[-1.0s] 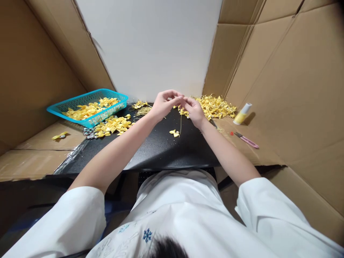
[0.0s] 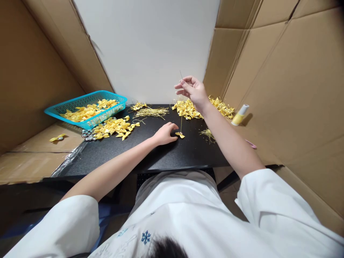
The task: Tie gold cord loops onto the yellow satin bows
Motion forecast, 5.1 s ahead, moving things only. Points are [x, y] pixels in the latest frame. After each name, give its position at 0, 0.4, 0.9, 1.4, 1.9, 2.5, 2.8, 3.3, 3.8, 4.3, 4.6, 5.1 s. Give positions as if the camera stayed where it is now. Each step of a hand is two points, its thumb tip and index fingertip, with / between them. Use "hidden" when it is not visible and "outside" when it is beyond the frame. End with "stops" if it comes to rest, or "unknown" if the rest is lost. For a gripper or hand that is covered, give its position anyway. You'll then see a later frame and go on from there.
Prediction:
yellow satin bow: [180, 135] [183, 133] [178, 128] [176, 133] [176, 130] [177, 127] [177, 127] [176, 127] [177, 128] [175, 128] [176, 126] [174, 129]
needle with yellow thread: [182, 108] [187, 114] [192, 127] [183, 135] stops
left hand: [176, 138]/[177, 132] [183, 134]/[181, 135] [177, 129]/[178, 130] [175, 132]/[176, 130] [179, 135]/[177, 126] [179, 128]/[176, 128] stops
right hand: [180, 78]/[180, 80] [192, 79]/[190, 85] [203, 101]/[204, 109] [180, 125]/[183, 130] [178, 129]/[181, 133] [179, 124]/[180, 128] [178, 126]/[181, 131] [178, 129]/[183, 133] [178, 129]/[182, 133] [176, 128]/[179, 130] [176, 129]/[179, 125] [175, 126]/[176, 127]

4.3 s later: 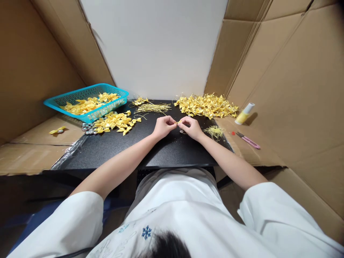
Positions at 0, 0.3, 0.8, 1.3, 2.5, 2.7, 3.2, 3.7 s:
needle with yellow thread: [183, 131] [184, 132] [184, 132] [184, 128] [189, 117] [185, 122] [181, 124] [187, 118]
right hand: [178, 124]/[181, 127] [178, 126]/[181, 122] [177, 123]/[178, 124] [179, 111]/[178, 114] [199, 93]/[200, 96] [185, 108]/[189, 112] [180, 119]/[181, 122] [194, 104]/[196, 108]

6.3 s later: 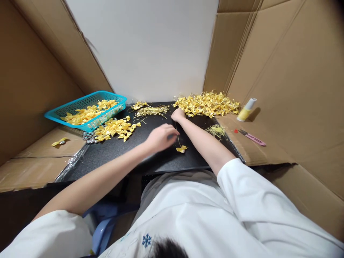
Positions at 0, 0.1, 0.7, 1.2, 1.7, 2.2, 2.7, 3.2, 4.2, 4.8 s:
gold cord piece: hidden hidden [157, 113] [177, 122] [181, 133] [179, 127] [181, 137] [180, 139] stops
left hand: [174, 136]/[177, 136] [156, 122]/[159, 122] [148, 119]/[148, 118] [168, 126]/[167, 123] [177, 143]/[174, 144] [178, 133]/[174, 137] [180, 138]/[173, 140] [182, 140]/[174, 141] [183, 141]/[180, 148] [181, 138]/[179, 140]
right hand: [172, 118]/[173, 114] [172, 118]/[172, 115] [169, 112]/[167, 112] [184, 118]/[183, 120] [189, 129]/[188, 132] [185, 134]/[183, 135] [180, 134]/[182, 132] [179, 137]/[181, 134] stops

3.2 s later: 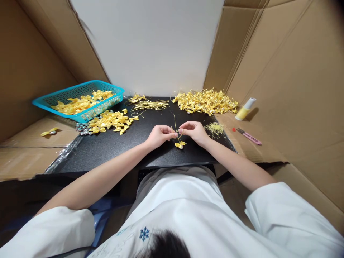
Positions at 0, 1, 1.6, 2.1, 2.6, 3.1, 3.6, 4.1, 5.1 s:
yellow satin bow: [180, 145] [180, 145] [180, 145] [180, 145] [180, 145] [180, 145] [180, 145] [183, 144] [185, 133]
gold cord piece: [179, 135] [182, 136] [181, 135] [180, 135] [179, 137] [180, 137] [179, 137] [183, 138] [189, 132]
left hand: [180, 135]/[173, 137] [181, 137]/[178, 143] [180, 134]/[177, 136] [181, 136]/[178, 137] [177, 136]/[176, 138] [178, 137]/[176, 139] [171, 141]/[172, 142] [183, 146]/[176, 148] [189, 131]/[183, 134]
right hand: [178, 132]/[180, 129] [177, 135]/[177, 132] [177, 134]/[178, 131] [177, 134]/[178, 131] [178, 136]/[179, 135] [180, 135]/[180, 136] [182, 135]/[181, 136] [184, 139]/[183, 140] [187, 130]/[188, 131]

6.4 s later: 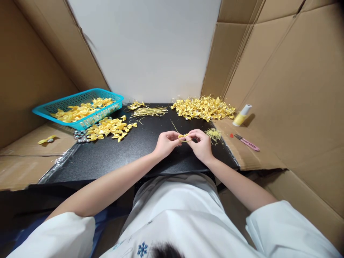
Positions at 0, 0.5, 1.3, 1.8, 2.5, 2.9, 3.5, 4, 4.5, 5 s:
yellow satin bow: [182, 138] [179, 141] [180, 145] [175, 136] [160, 111] [162, 108] [163, 107] [165, 118] [167, 127] [173, 131]
needle with yellow thread: [175, 127] [175, 127] [175, 130] [180, 126] [180, 128] [141, 136] [168, 113] [170, 117] [170, 121] [178, 129]
gold cord piece: [185, 138] [180, 139] [176, 138] [173, 132] [157, 109] hidden hidden hidden [168, 122] [176, 129]
left hand: [189, 139]/[182, 140] [183, 143]/[178, 144] [177, 145]/[175, 145] [174, 137]/[170, 138] [160, 112]/[157, 114] [162, 109]/[157, 111] [168, 107]/[162, 109] [169, 118]/[163, 120] [170, 128]/[164, 131] [178, 135]/[173, 136]
right hand: [186, 137]/[186, 140] [181, 144]/[180, 144] [180, 137]/[183, 142] [184, 120]/[194, 123] [195, 145]/[197, 149] [172, 147]/[170, 149] [173, 113]/[170, 111] [181, 112]/[180, 114] [178, 116]/[179, 120] [187, 126]/[187, 130]

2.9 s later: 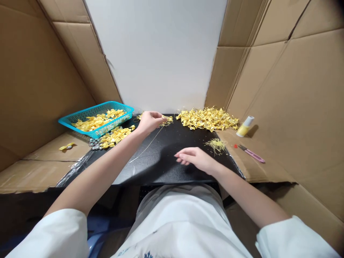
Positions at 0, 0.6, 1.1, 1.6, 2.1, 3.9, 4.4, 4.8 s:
yellow satin bow: [169, 120] [170, 119] [171, 129] [173, 137] [179, 141] [179, 156] [179, 144] [181, 143]
needle with yellow thread: [149, 145] [174, 125] [176, 128] [177, 132] [184, 140] hidden [187, 153] [183, 150]
gold cord piece: hidden hidden hidden [175, 132] [182, 139] [170, 153] [173, 143] [174, 142]
left hand: [169, 120]/[164, 122] [175, 119]/[169, 120] [176, 129]/[170, 131] [175, 138]/[170, 141] [183, 145]/[178, 145] [178, 156]/[170, 154] [176, 145]/[174, 143] [178, 145]/[176, 143]
right hand: [178, 157]/[176, 159] [179, 124]/[176, 122] [186, 124]/[186, 126] [184, 127]/[184, 130] [192, 136]/[192, 140] unknown

